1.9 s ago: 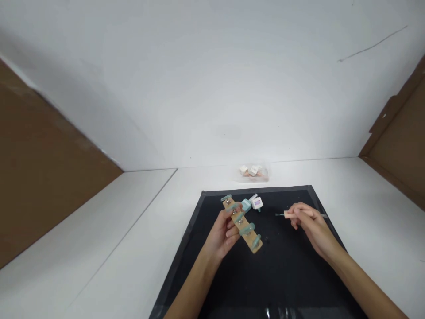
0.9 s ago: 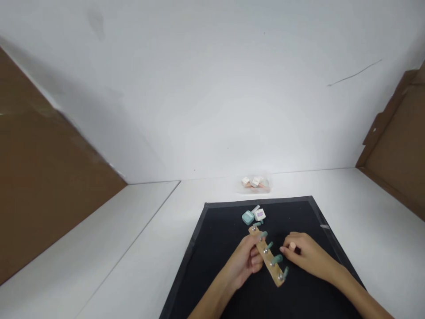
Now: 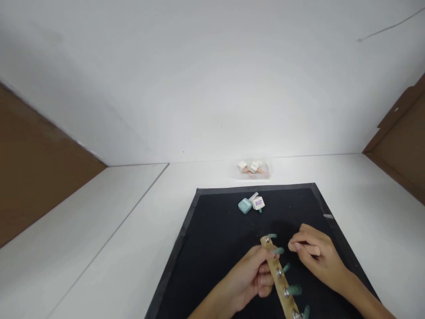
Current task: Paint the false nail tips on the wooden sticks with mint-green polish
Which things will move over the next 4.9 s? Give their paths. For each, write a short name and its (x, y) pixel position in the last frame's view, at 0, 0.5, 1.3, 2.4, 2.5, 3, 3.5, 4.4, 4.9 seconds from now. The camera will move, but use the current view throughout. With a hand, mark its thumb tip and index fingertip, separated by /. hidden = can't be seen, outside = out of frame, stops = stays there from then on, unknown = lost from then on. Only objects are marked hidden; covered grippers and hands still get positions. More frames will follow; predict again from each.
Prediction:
wooden stick with green nail tips: (280, 276) (281, 279) (279, 283) (277, 287) (277, 287) (274, 285) (276, 287) (272, 276) (275, 283)
polish brush with pink handle: (304, 248) (303, 254) (301, 262) (299, 262) (304, 259) (305, 259) (303, 270) (296, 256) (305, 250)
left hand: (281, 250)/(271, 259) (281, 253)/(269, 264) (282, 258)/(267, 267) (282, 261)/(271, 267) (280, 260)/(269, 267) (278, 256)/(265, 266) (281, 263)/(272, 273) (276, 256)/(270, 258) (276, 260)/(264, 264)
right hand: (297, 239)/(293, 251) (303, 255)/(293, 257) (303, 261)/(293, 269) (300, 257)/(294, 269) (299, 252)/(297, 267) (303, 255)/(297, 269) (304, 264)/(299, 280) (296, 250)/(289, 258) (299, 245)/(294, 253)

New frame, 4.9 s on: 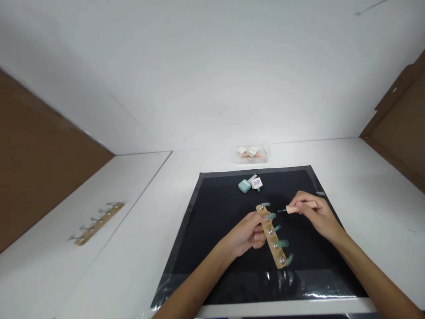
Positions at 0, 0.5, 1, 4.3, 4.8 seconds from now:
polish brush with pink handle: (297, 207) (300, 194) (298, 199) hidden hidden
left hand: (273, 219)/(263, 223) (266, 210)/(262, 216) (271, 216)/(271, 216) (275, 284)/(284, 271) (34, 268)/outside
right hand: (292, 203)/(288, 212) (301, 191)/(292, 189) (298, 200)/(293, 192) unknown

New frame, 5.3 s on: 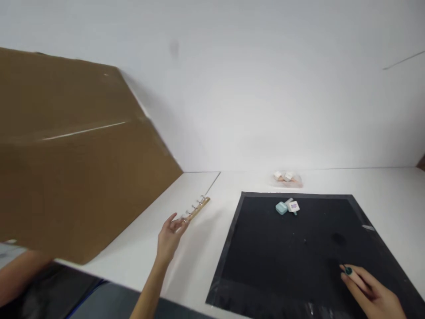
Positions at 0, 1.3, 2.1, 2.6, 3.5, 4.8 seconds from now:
wooden stick with clear nail tips: (193, 212) (341, 278) stops
polish brush with pink handle: (357, 279) (366, 211) (344, 216) (353, 227) (347, 229) (349, 222)
white square polish bottle: (294, 206) (297, 200) (302, 216) (304, 219) (307, 222) (297, 218)
left hand: (190, 219)/(180, 211) (301, 205)/(306, 193) (308, 219)/(304, 206) (314, 221)/(312, 209) (318, 222)/(317, 213) (303, 221)/(304, 213)
right hand: (343, 276)/(342, 270) (357, 210)/(352, 211) (343, 218)/(339, 215) (350, 228)/(343, 223) (345, 228)/(339, 226) (346, 218)/(342, 226)

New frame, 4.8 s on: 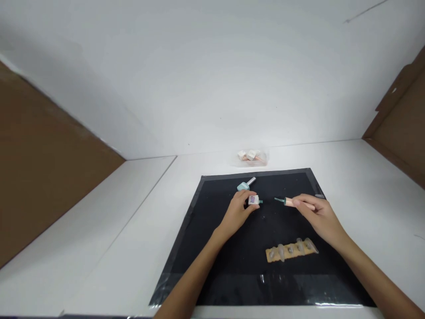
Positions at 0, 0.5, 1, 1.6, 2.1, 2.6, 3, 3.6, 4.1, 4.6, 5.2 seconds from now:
wooden stick with clear nail tips: (291, 251) (291, 251) (280, 237) (252, 248) (250, 246) (248, 247) (248, 243) (260, 230) (259, 228) (262, 205) (261, 208)
polish brush with pink handle: (296, 204) (301, 198) (307, 192) (281, 201) (277, 201) (278, 202) (283, 201) (286, 192) (285, 195) (291, 191) (287, 190)
left hand: (255, 205)/(257, 196) (264, 270)/(270, 240) (277, 229)/(274, 222) (255, 220)/(261, 218) (254, 216)/(261, 215) (255, 215)/(262, 216) (259, 211)/(263, 219) (274, 207)/(282, 212) (275, 204)/(282, 212) (241, 202)/(249, 201) (239, 205)/(239, 212)
right hand: (293, 200)/(289, 208) (298, 196)/(291, 198) (305, 191)/(298, 189) (278, 199)/(274, 202) (276, 200)/(271, 201) (278, 203)/(273, 205) (282, 198)/(275, 198) (285, 213)/(281, 186) (283, 214)/(279, 188) (286, 202)/(285, 183) (282, 202)/(282, 183)

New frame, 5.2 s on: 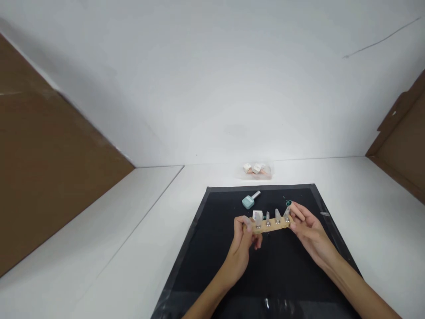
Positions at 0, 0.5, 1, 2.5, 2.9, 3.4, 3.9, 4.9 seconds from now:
wooden stick with clear nail tips: (268, 224) (284, 254) (287, 264) stops
polish brush with pink handle: (296, 210) (301, 211) (298, 222) (284, 229) (285, 226) (289, 226) (284, 230) (285, 229)
left hand: (250, 223)/(249, 230) (261, 236)/(260, 245) (268, 238)/(266, 250) (270, 239)/(267, 250) (271, 241)/(269, 252) (275, 247)/(270, 254) stops
right hand: (291, 222)/(290, 202) (306, 208)/(295, 206) (298, 204)/(292, 216) (283, 226)/(281, 231) (284, 224)/(283, 231) (285, 222)/(285, 231) stops

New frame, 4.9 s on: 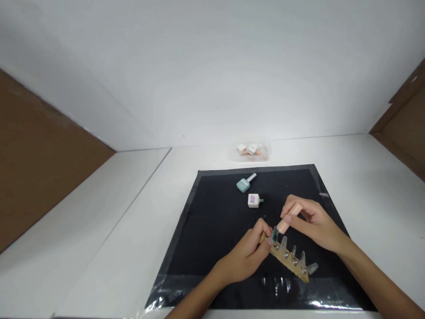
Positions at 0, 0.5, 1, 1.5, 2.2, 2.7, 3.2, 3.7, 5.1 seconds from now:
wooden stick with clear nail tips: (287, 257) (289, 269) (285, 272) (284, 271) (279, 270) (276, 272) (272, 277) (273, 283) (269, 286)
polish brush with pink handle: (288, 220) (291, 218) (288, 219) (287, 222) (285, 222) (293, 213) (295, 224) (295, 229) (299, 225)
left hand: (273, 236)/(267, 244) (270, 233)/(265, 242) (269, 232)/(262, 238) (270, 231)/(262, 239) (271, 232)/(261, 236) (268, 231)/(258, 236) (270, 239)/(265, 246) (270, 244)/(265, 249) (270, 252)/(262, 251)
right hand: (285, 213)/(288, 224) (290, 214)/(285, 220) (285, 220)/(283, 227) (283, 223)/(281, 225) (281, 221)/(280, 226) (292, 212)/(288, 218) (298, 224)/(292, 231) (295, 228)/(287, 237) (295, 221)/(292, 233)

